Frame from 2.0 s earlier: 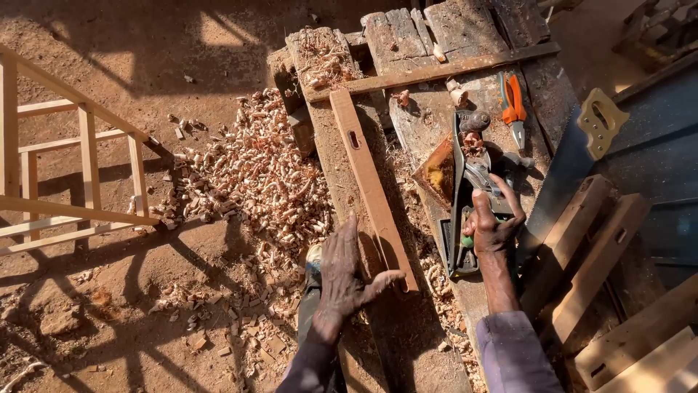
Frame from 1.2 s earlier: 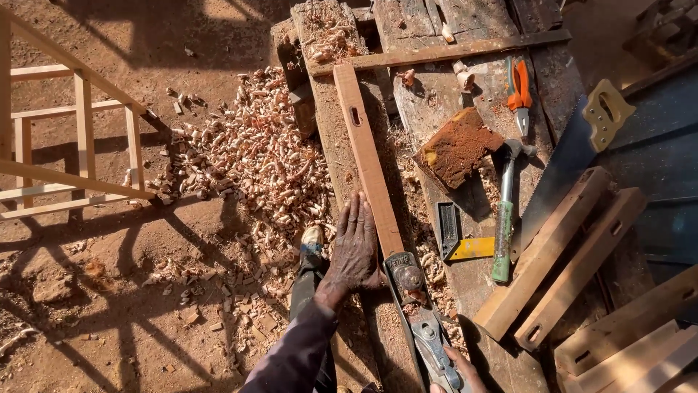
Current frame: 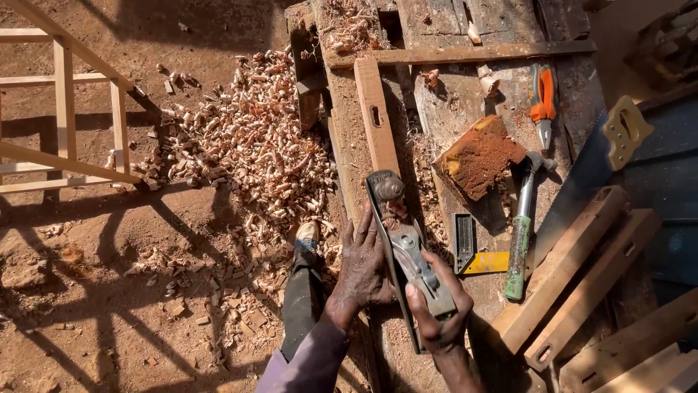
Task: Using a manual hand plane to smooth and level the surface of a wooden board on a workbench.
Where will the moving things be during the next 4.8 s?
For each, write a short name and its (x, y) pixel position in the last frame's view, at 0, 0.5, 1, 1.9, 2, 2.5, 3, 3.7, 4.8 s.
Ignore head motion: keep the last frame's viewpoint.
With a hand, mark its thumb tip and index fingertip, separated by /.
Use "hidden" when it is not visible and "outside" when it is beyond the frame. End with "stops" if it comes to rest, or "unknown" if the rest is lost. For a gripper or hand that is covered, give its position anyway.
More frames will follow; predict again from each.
metal hand plane: (408, 257) (382, 123) (418, 281) (428, 337) (424, 311) (376, 62) (405, 344) (380, 82) hidden
wooden board with two mortise slots: (383, 162) (386, 192) (381, 174) (383, 177) (382, 173) (386, 176) (379, 172) (386, 185) (387, 183)
left hand: (397, 272)/(387, 218) (403, 301)/(384, 215) (351, 249)/(379, 217) (348, 251)/(379, 221) (352, 248)/(379, 217) (383, 238)/(383, 205) (392, 268)/(376, 215) (404, 301)/(383, 214) (351, 189)/(401, 152)
right hand: (404, 282)/(419, 249) (392, 127)/(396, 109) (426, 323)/(436, 292) (447, 379)/(445, 356) (431, 357)/(443, 322) (381, 48)/(387, 34) (411, 300)/(421, 264) (380, 73)/(389, 59) unknown

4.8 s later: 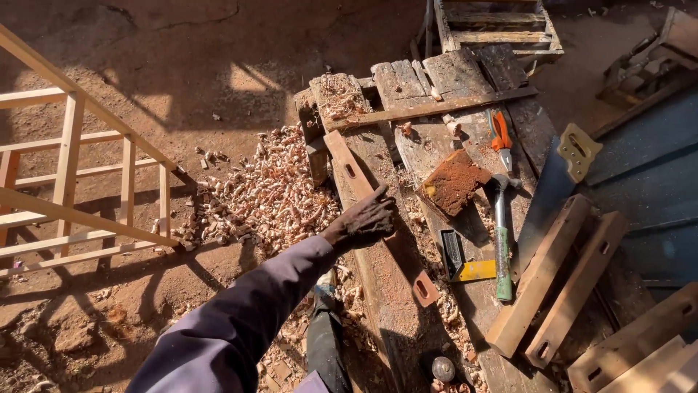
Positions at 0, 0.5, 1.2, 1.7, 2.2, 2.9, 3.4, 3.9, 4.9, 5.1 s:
metal hand plane: hidden hidden (444, 323) (397, 205) (371, 166) (377, 167) (360, 132) (412, 311) (385, 244) (421, 349)
wooden board with two mortise slots: (380, 216) (375, 217) (382, 210) (377, 210) (374, 215) (377, 206) stops
left hand: (349, 222)/(387, 190) (379, 190)/(348, 170) (407, 299)/(380, 241) (389, 264)/(381, 236) (381, 275)/(378, 240) (380, 262)/(378, 232) (383, 275)/(378, 237) (396, 293)/(378, 242) (388, 289)/(381, 239) (399, 301)/(376, 236)

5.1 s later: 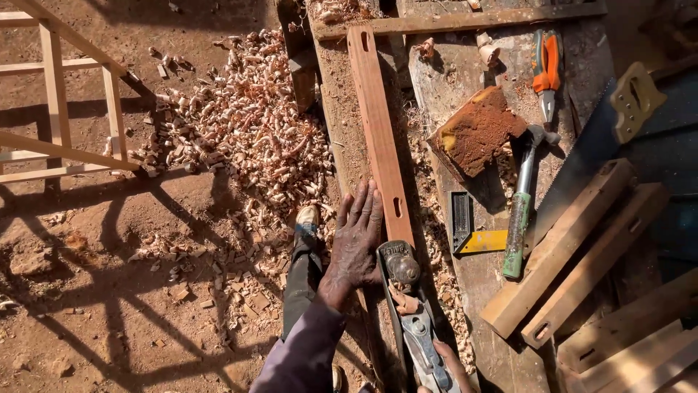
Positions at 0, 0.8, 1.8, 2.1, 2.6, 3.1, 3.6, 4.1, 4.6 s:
metal hand plane: (417, 323) (367, 16) outside (386, 115) (413, 227) outside (421, 314) (379, 26) (390, 218)
right hand: (424, 367)/(433, 331) (370, 9)/outside outside (390, 127)/(400, 103) (419, 264)/(427, 229) outside (430, 359)/(439, 324) (380, 19)/(385, 6) (396, 251)/(408, 214)

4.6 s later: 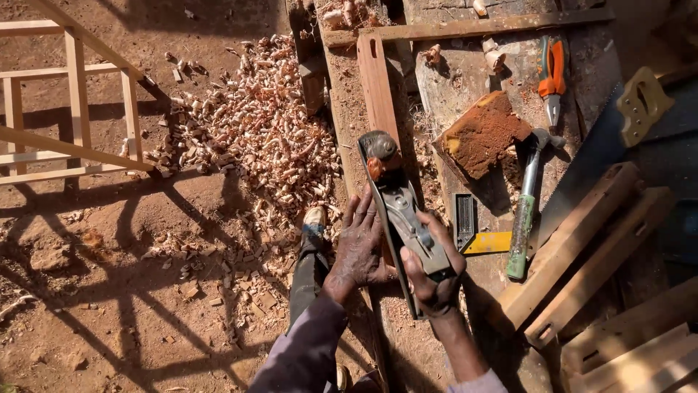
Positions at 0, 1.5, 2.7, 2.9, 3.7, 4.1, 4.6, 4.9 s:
metal hand plane: (401, 218) (429, 312) (420, 320) (399, 209) (373, 73) (412, 290) (373, 1) (396, 134)
wooden board with two mortise slots: (386, 147) (390, 153) (391, 156) (384, 140) (384, 161) (389, 152) (388, 146) (384, 159)
left hand: (407, 270)/(388, 200) (404, 280)/(381, 199) (399, 262)/(382, 194) (398, 269)/(387, 198) (403, 272)/(383, 194) (409, 237)/(397, 190) (397, 259)/(384, 186) (381, 242)/(384, 194)
right hand: (406, 250)/(418, 215) (429, 261)/(438, 228) (421, 366)/(436, 328) (409, 248)/(419, 213) (372, 81)/(380, 62) (413, 327)/(425, 293) outside (397, 150)/(406, 124)

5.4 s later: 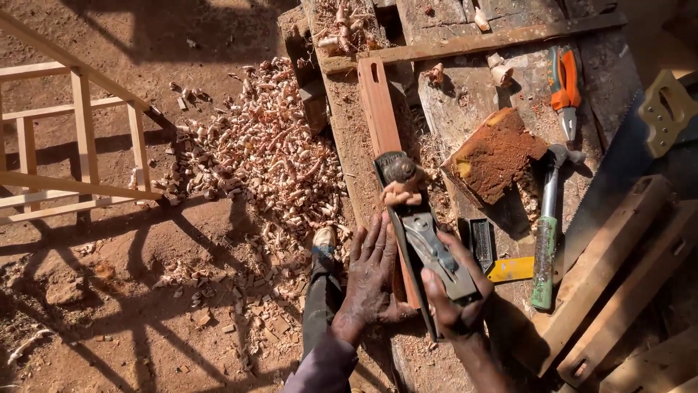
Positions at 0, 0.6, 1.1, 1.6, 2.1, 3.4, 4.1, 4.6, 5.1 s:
metal hand plane: (421, 238) (390, 99) (438, 312) (380, 43) (428, 260) (388, 208) (383, 116) (399, 244) (401, 255)
wooden board with two mortise slots: (393, 180) (391, 188) (391, 175) (393, 181) (379, 200) (376, 193) (377, 194) (375, 182) (373, 185)
left hand: (414, 315)/(392, 227) (416, 317)/(390, 227) (413, 302)/(390, 227) (413, 309)/(391, 226) (391, 291)/(369, 244) (370, 245)/(397, 244) (373, 245)/(403, 258) (365, 243)/(389, 244) (364, 254)/(379, 237)
right hand: (430, 276)/(439, 238) (391, 101)/(397, 84) (447, 360)/(460, 320) (388, 41)/(394, 24) (451, 297)/(454, 245) (414, 228)/(412, 193) (408, 121)/(405, 103) (428, 279)/(423, 238) (437, 291)/(432, 251)

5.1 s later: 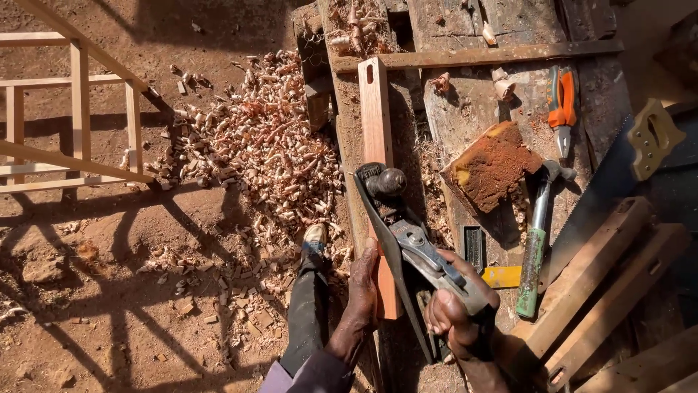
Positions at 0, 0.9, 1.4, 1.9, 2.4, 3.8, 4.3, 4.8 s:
metal hand plane: (409, 253) (412, 334) (407, 147) (409, 176) (413, 338) (401, 285) (393, 66) (406, 333)
left hand: (367, 252)/(381, 237) (362, 251)/(383, 273) (376, 241)/(402, 240) (366, 243)/(399, 245) (371, 240)/(372, 274) (367, 244)/(359, 278) (373, 235)/(357, 273) (367, 238)/(370, 273)
right hand: (443, 289)/(439, 251) (448, 372)/(440, 351) (429, 155)/(430, 132) (430, 190)/(431, 164) (446, 391)/(439, 365) (425, 329)/(427, 288) (406, 55)/(421, 32) (439, 378)/(432, 357)

